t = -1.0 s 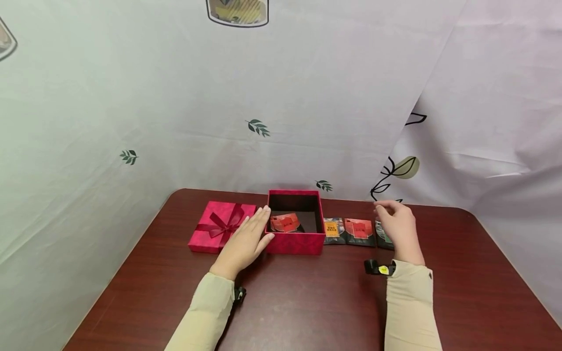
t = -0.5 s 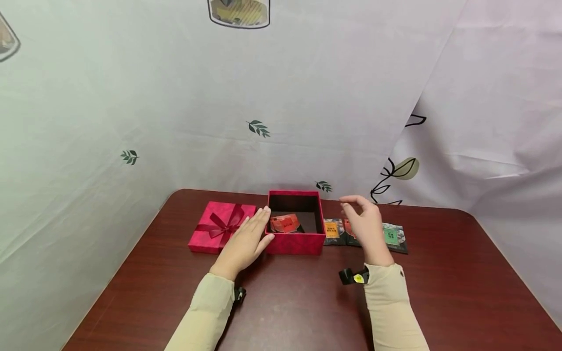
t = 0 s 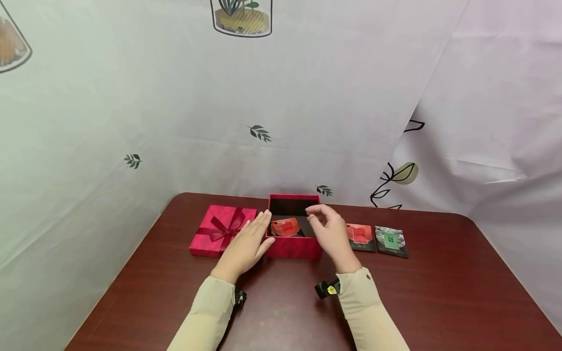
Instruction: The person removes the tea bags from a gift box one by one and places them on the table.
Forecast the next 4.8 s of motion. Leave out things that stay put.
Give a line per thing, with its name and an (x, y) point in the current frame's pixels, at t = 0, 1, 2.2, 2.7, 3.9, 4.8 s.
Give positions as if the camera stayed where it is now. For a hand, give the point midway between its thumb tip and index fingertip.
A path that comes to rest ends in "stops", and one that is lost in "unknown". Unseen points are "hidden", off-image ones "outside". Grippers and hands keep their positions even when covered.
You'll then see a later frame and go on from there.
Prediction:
red and black tea bag: (286, 228) (286, 228) (283, 227) (283, 226) (282, 220) (290, 206)
right hand: (305, 215) (290, 216) (288, 225) (290, 220) (285, 216) (299, 202)

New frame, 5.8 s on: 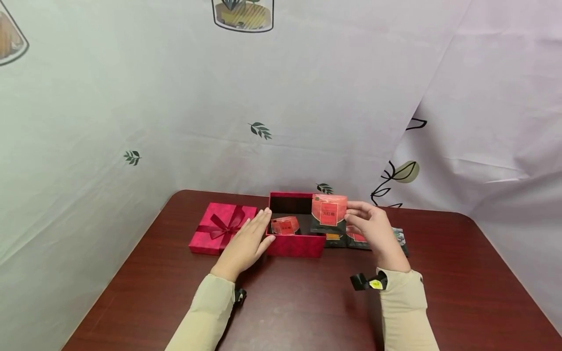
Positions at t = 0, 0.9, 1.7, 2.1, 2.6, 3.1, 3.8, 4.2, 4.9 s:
red and black tea bag: (328, 214) (356, 231) (347, 253) (342, 254) (341, 256) (351, 253) stops
right hand: (344, 211) (364, 228) (351, 249) (348, 252) (347, 253) (347, 240) (318, 221) (306, 215) (290, 217)

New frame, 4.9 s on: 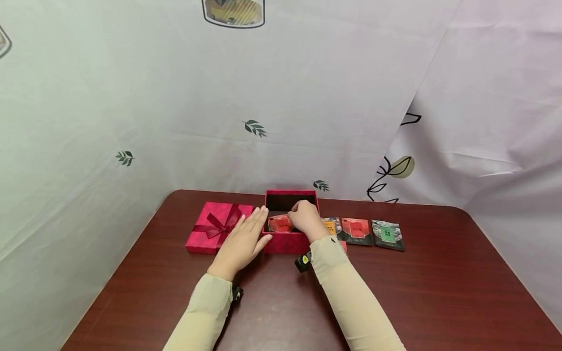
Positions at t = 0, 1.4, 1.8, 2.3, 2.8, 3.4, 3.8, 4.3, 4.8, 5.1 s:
red and black tea bag: (281, 224) (279, 223) (279, 221) (280, 219) (281, 212) (289, 204) (306, 206) (334, 212) (351, 224) (359, 231)
right hand: (286, 215) (286, 220) (284, 221) (282, 216) (284, 208) (297, 203) (317, 207) (350, 215) (366, 222) (372, 230)

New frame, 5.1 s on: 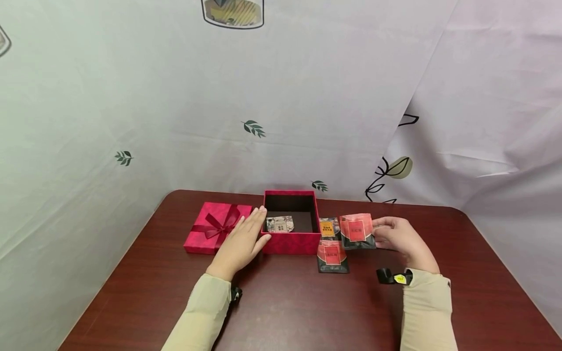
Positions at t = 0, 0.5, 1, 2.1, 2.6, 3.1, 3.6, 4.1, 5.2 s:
red and black tea bag: (357, 231) (365, 241) (363, 249) (363, 255) stops
right hand: (370, 230) (378, 242) (374, 249) (379, 251) (367, 236) (343, 218) (308, 216) (290, 208) (286, 215)

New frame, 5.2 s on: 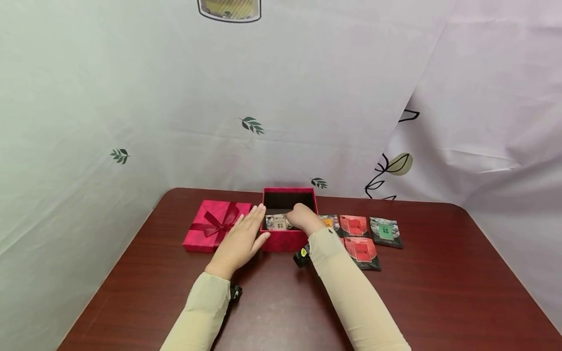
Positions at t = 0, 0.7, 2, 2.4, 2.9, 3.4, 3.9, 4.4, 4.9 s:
beige patterned tea bag: (278, 222) (278, 223) (276, 220) (277, 217) (278, 211) (282, 200) (301, 200) (322, 214) (342, 220)
right hand: (285, 213) (283, 219) (286, 221) (285, 217) (284, 208) (290, 197) (314, 203) (336, 211) (357, 218)

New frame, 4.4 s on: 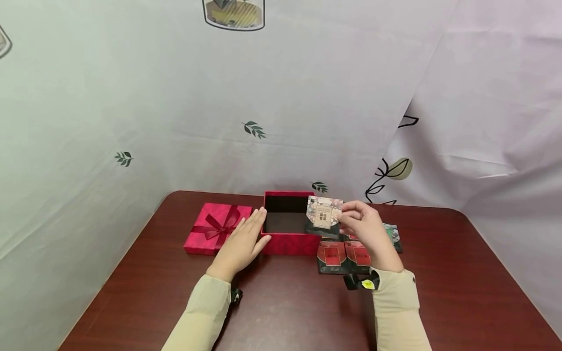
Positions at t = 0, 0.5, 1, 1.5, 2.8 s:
beige patterned tea bag: (323, 216) (343, 223) (369, 230) (385, 244) (389, 255)
right hand: (337, 215) (358, 221) (382, 228) (399, 242) (401, 255)

